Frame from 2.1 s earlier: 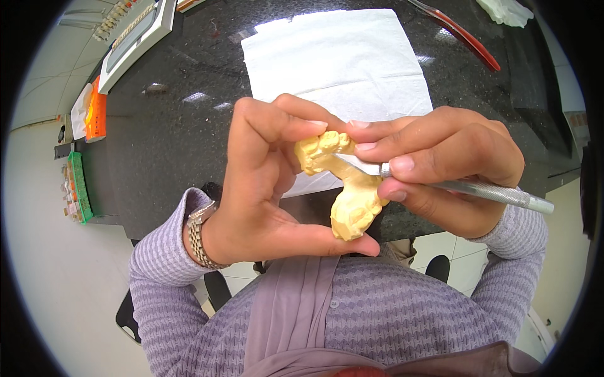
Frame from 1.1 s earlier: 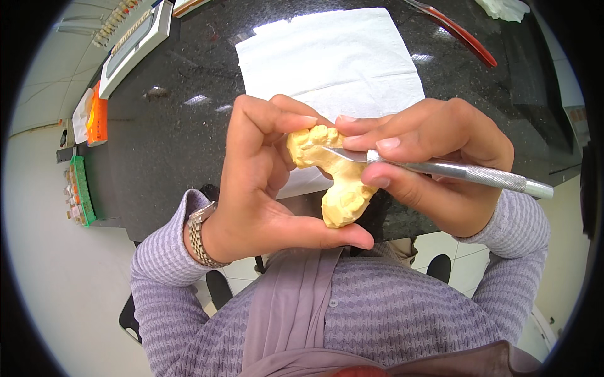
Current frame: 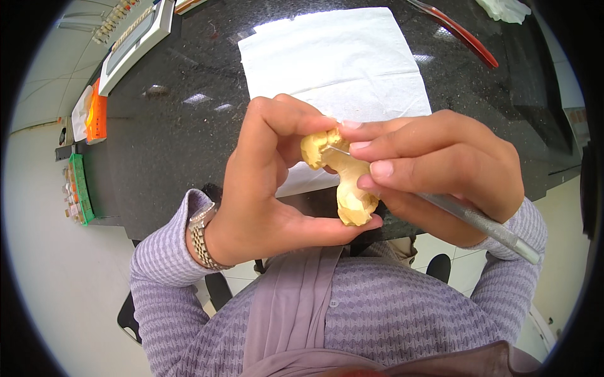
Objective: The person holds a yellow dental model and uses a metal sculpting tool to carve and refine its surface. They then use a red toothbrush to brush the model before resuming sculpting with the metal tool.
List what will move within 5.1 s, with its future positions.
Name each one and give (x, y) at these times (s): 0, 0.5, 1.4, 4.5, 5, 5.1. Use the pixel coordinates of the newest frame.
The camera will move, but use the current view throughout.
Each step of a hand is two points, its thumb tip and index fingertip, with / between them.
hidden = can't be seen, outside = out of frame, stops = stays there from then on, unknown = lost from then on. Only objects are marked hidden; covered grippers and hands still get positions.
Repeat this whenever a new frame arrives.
yellow dental model: (347, 173) (346, 174) (342, 173) (340, 125) (304, 173) (301, 174)
metal sculpting tool: (442, 202) (433, 203) (439, 194) (475, 65) (453, 140) (452, 163)
left hand: (354, 228)/(338, 121) (354, 225)/(335, 124) (360, 230)/(337, 123) (342, 165)/(322, 72) (227, 148)/(343, 120) (225, 132)/(332, 116)
right hand: (379, 188)/(381, 174) (367, 185)/(372, 175) (367, 181)/(385, 171) (442, 39)/(430, 34) (384, 163)/(406, 127) (381, 179)/(398, 147)

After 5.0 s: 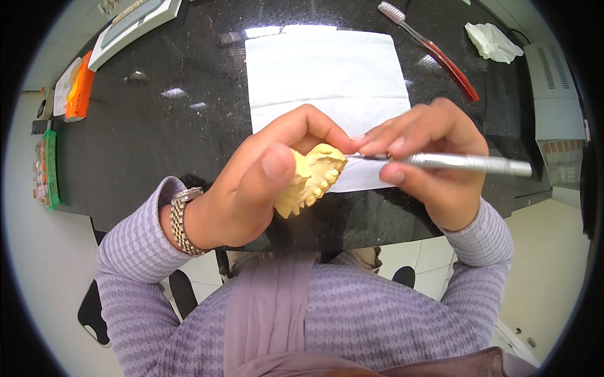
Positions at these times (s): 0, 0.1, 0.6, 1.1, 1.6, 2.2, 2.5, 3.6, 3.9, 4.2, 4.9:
yellow dental model: (311, 177) (307, 179) (309, 187) (308, 196) (280, 173) (311, 201) (310, 198) (306, 194) (301, 189) (304, 192) (305, 193)
metal sculpting tool: (442, 162) (438, 181) (427, 201) (424, 210) (422, 207) (423, 193) (421, 186) (417, 186) (416, 175) (417, 178) (414, 188)
left hand: (269, 141)/(341, 134) (263, 125)/(331, 129) (286, 145)/(325, 128) (305, 154)/(321, 138) (316, 168)/(321, 141) (318, 155)/(318, 144) (315, 148)/(316, 139) (310, 152)/(315, 140) (304, 139)/(315, 132) (305, 140)/(313, 135) (310, 146)/(315, 136)
right hand: (380, 176)/(404, 148) (373, 190)/(394, 164) (361, 203)/(373, 186) (359, 204)/(365, 197) (355, 207)/(369, 193) (352, 203)/(369, 193) (353, 202)/(368, 191) (347, 194)/(359, 184) (345, 188)/(355, 178) (351, 194)/(366, 183) (342, 195)/(351, 187)

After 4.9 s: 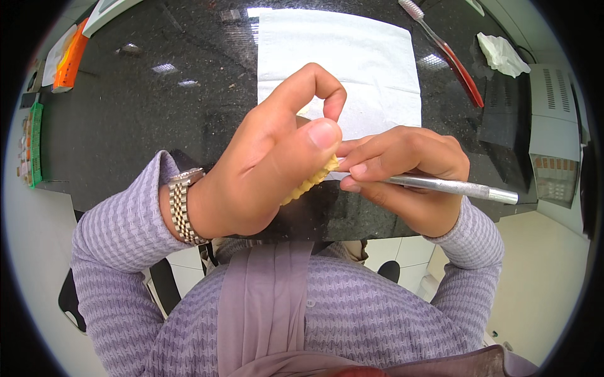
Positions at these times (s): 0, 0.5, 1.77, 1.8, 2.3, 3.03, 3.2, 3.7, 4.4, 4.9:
left hand: (337, 125)/(327, 118) (338, 126)/(328, 121) (338, 130)/(328, 122) (338, 130)/(327, 121) (347, 137)/(332, 125) (336, 130)/(330, 121) (331, 127)/(328, 119) (335, 125)/(330, 122) (345, 128)/(333, 118) (330, 123)/(328, 116)
right hand: (350, 184)/(362, 176) (356, 189)/(375, 178) (358, 185)/(382, 177) (358, 185)/(382, 177) (357, 185)/(378, 180) (357, 184)/(377, 175) (354, 187)/(373, 178) (356, 184)/(380, 175) (357, 183)/(377, 172) (359, 179)/(384, 171)

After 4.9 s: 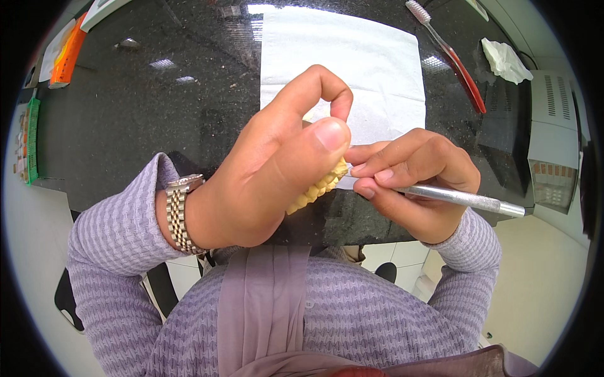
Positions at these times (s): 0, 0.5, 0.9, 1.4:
metal sculpting tool: (434, 192) (430, 193) (434, 186) (433, 180)
right hand: (362, 185)/(389, 179) (357, 192)/(375, 183) (359, 185)/(378, 176) (372, 195)/(389, 170)

